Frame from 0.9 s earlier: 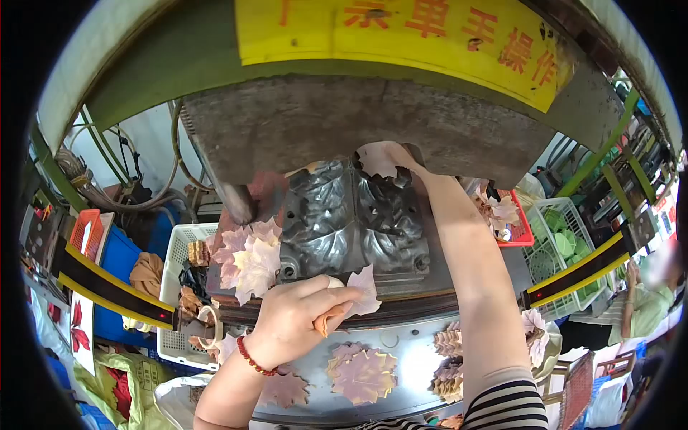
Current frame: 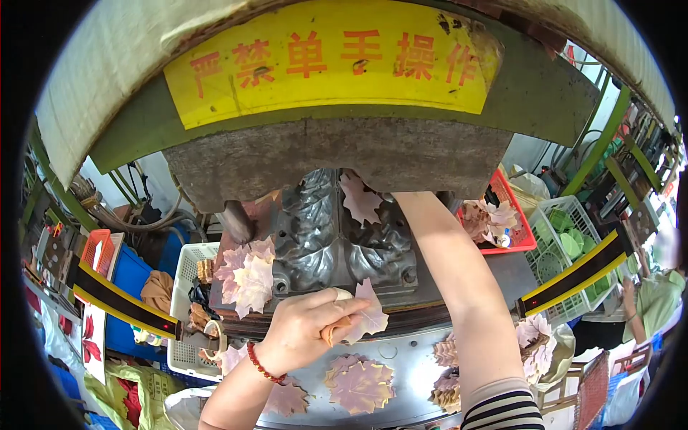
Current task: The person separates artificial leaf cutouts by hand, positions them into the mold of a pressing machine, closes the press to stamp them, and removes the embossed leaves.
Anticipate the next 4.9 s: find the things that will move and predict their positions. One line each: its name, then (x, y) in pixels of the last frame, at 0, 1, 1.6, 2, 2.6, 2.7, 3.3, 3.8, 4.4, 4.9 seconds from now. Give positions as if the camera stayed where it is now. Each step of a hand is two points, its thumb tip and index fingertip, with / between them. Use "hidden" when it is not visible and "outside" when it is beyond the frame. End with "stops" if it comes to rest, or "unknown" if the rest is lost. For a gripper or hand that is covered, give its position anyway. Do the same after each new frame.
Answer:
small stack of pink leaf cutouts: (364, 312) (384, 310) (338, 264) (261, 303) (262, 294) (254, 271) (250, 246) (267, 238) (252, 254) (264, 256)
pink maple leaf cutout: (360, 200) (361, 201) (360, 225) stops
pink maple leaf cutout: hidden hidden (364, 190) (357, 175) (351, 182) (347, 194) (331, 205) stops
pink maple leaf cutout: hidden hidden hidden hidden hidden hidden hidden (275, 212) (309, 210) (309, 210)
left hand: (352, 318)/(367, 302) (369, 324)/(384, 302) (345, 262)/(347, 245) (240, 269)/(250, 269) (257, 268)/(270, 255) (258, 257)/(267, 249) (249, 221)/(259, 213) (274, 225)/(276, 224) (251, 238)/(263, 233) (267, 250)/(272, 241)
right hand: (367, 142)/(372, 132) (366, 187)/(362, 180) (388, 203)/(387, 194) (372, 257)/(362, 237) (355, 194)/(354, 179) (341, 187)/(343, 178) (321, 129)/(339, 118) (283, 183)/(302, 167) (305, 177)/(312, 161) (277, 209)/(283, 190)

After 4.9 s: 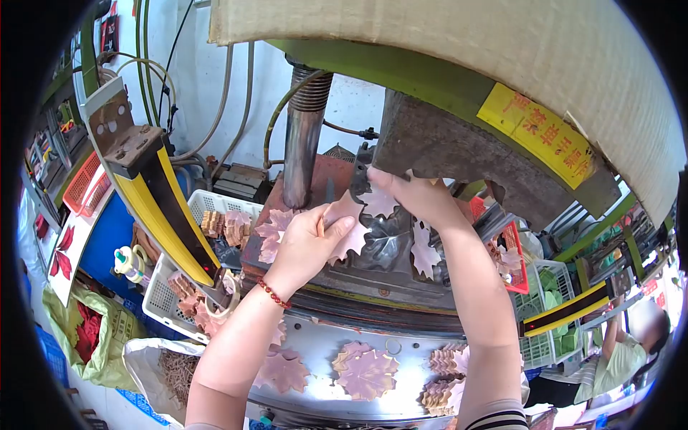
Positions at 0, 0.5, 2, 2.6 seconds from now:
small stack of pink leaf cutouts: (343, 227) (306, 238) hidden hidden
pink maple leaf cutout: hidden (382, 241) (397, 250) (397, 250)
stem with embossed pink leaves: hidden hidden (455, 207) (421, 384)
left hand: (353, 222)/(352, 216) (315, 208)/(324, 223) (434, 168)/(429, 178) outside/(345, 427)
right hand: (371, 189)/(375, 174) (397, 211)/(400, 201) (428, 187)/(423, 176) (422, 399)/(418, 387)

